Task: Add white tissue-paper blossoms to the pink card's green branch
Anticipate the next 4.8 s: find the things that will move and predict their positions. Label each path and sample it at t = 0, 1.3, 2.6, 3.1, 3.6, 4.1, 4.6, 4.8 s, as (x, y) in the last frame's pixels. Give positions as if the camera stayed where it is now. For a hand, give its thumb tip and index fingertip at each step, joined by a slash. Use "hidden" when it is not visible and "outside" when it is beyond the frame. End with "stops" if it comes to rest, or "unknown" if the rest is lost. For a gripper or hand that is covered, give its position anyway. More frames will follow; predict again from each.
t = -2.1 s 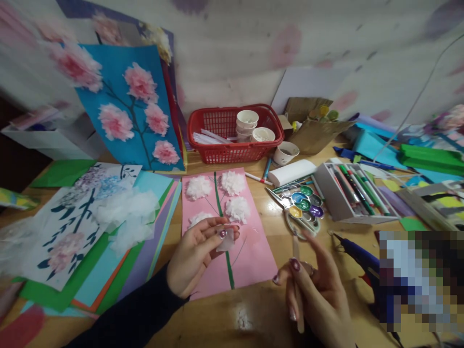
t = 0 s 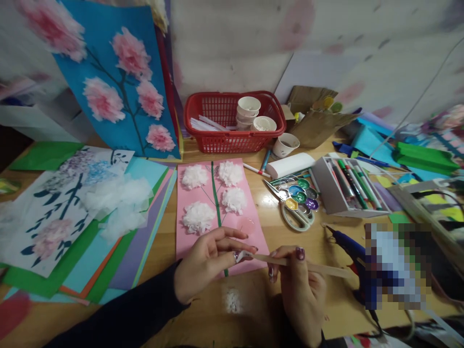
wooden-handled pointed craft tool: (299, 264) (300, 267) (294, 222) (277, 220) (271, 217) (270, 223) (292, 223) (301, 223)
small white tissue-paper piece: (243, 256) (245, 259) (244, 212) (242, 215) (241, 216) (240, 217) hidden hidden
left hand: (246, 255)/(246, 239) (248, 255)/(245, 233) (239, 214)/(250, 195) (238, 215)/(248, 197) (238, 213)/(250, 198) (236, 215)/(250, 199) (236, 215)/(250, 200) (232, 210)/(248, 196)
right hand: (295, 251)/(272, 260) (299, 254)/(271, 262) (281, 216)/(277, 221) (266, 216)/(262, 220) (260, 214)/(258, 220) (258, 218)/(255, 223) (282, 216)/(275, 222) (295, 216)/(284, 220)

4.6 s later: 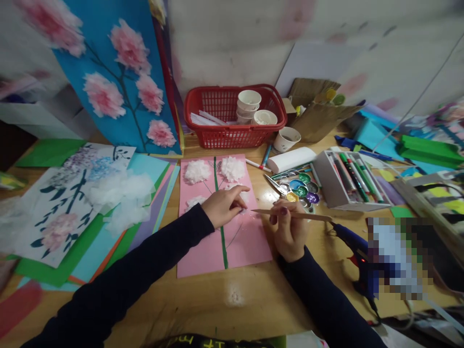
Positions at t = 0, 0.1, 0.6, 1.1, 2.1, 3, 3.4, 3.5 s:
wooden-handled pointed craft tool: (293, 215) (301, 215) (306, 211) (303, 218) (296, 235) (294, 237) (288, 232) (287, 229)
small white tissue-paper piece: hidden hidden hidden hidden (234, 230) (243, 242) (246, 234) (250, 233)
left hand: (237, 209)/(251, 194) (233, 204)/(249, 190) (82, 183)/(95, 172) (138, 197)/(140, 195) (235, 232)/(227, 213) (247, 237)/(240, 215) (250, 232)/(246, 213) (254, 232)/(248, 214)
right hand: (283, 208)/(276, 214) (295, 208)/(285, 212) (299, 202)/(288, 203) unknown

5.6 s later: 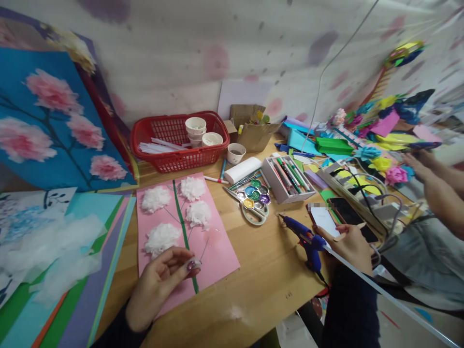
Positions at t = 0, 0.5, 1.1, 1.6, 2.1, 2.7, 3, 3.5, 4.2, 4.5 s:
wooden-handled pointed craft tool: hidden hidden (270, 282) (253, 264) (243, 262) (248, 237) (243, 233) (235, 234) (229, 234) (226, 227)
small white tissue-paper piece: (194, 265) (195, 266) (199, 262) (201, 260) (198, 259) (192, 239) (203, 230) (206, 229) (205, 229) hidden
left hand: (192, 262)/(190, 259) (197, 267)/(195, 251) (199, 264)/(196, 242) (199, 265)/(199, 241) (199, 259)/(200, 239) (193, 241)/(190, 222) (200, 231)/(196, 211) (202, 231)/(202, 210) (200, 231)/(204, 213) (199, 232)/(205, 214)

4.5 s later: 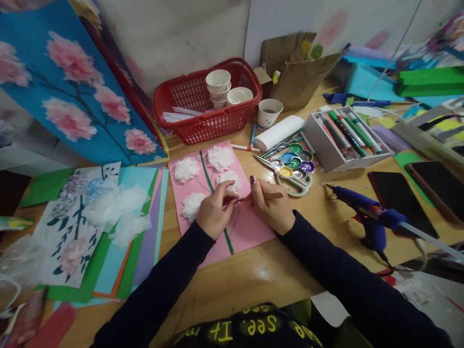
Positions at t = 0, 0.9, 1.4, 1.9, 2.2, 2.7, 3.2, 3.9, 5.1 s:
wooden-handled pointed craft tool: (261, 197) (293, 241) (342, 307) (293, 222) (288, 217) (290, 198) (281, 202) (280, 209) (283, 210)
small white tissue-paper piece: hidden hidden hidden (108, 222) (105, 218) (144, 214) (251, 218) stops
left hand: (231, 202)/(236, 185) (95, 230)/(99, 221) (119, 230)/(119, 218) (112, 232)/(95, 213) (110, 229)/(91, 213) (144, 234)/(142, 192) (250, 224)/(249, 189) (249, 218)/(251, 194) (250, 223)/(253, 198)

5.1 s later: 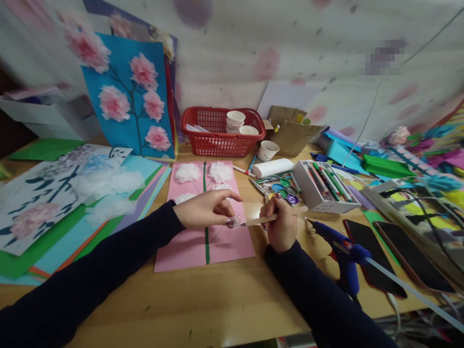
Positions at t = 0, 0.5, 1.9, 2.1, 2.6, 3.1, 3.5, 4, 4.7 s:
wooden-handled pointed craft tool: (268, 219) (265, 218) (265, 213) (262, 212) (261, 210) (257, 210) (257, 209) (263, 211) (262, 213)
small white tissue-paper piece: (234, 222) (236, 225) (233, 208) (234, 208) (233, 208) hidden hidden hidden hidden
left hand: (236, 225)/(243, 205) (235, 226)/(247, 201) (231, 207)/(238, 183) (230, 206)/(240, 181) (226, 205)/(242, 185) (226, 205)/(242, 186) (201, 212)/(214, 205) (102, 193)/(111, 190) (127, 189)/(123, 189)
right hand: (276, 194)/(272, 217) (273, 195)/(268, 217) (261, 196)/(253, 214) (259, 196)/(252, 213) (259, 194)/(251, 210) (254, 193)/(249, 211) (256, 193)/(250, 211) (266, 192)/(255, 213) (263, 195)/(255, 216)

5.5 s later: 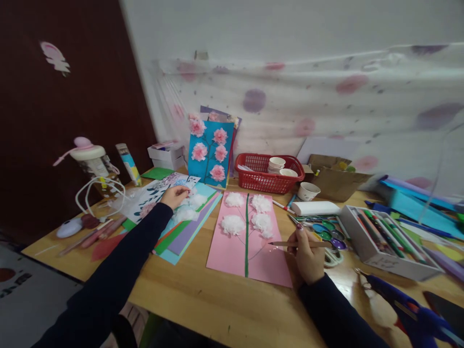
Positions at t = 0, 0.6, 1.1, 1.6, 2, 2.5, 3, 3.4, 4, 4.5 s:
wooden-handled pointed craft tool: (299, 244) (302, 244) (310, 242) (308, 244) (300, 245) (297, 246) (297, 245) (301, 245) (298, 247) (298, 247)
small white tissue-paper piece: (190, 192) (196, 192) (238, 217) (265, 241) (262, 244) (265, 249) stops
left hand: (190, 193)/(190, 192) (194, 200)/(201, 190) (240, 216)/(238, 212) (270, 238)/(266, 233) (266, 247)/(264, 235) (271, 249)/(266, 238) (267, 244)/(266, 237) (269, 252)/(267, 238) (268, 250)/(266, 236) (269, 251)/(264, 233)
right hand: (299, 226)/(292, 245) (299, 226)/(293, 245) (314, 225)/(302, 242) (311, 229)/(303, 241) (307, 229)/(300, 244) (299, 227)/(294, 246) (299, 226)/(293, 246) (306, 227)/(300, 244) stops

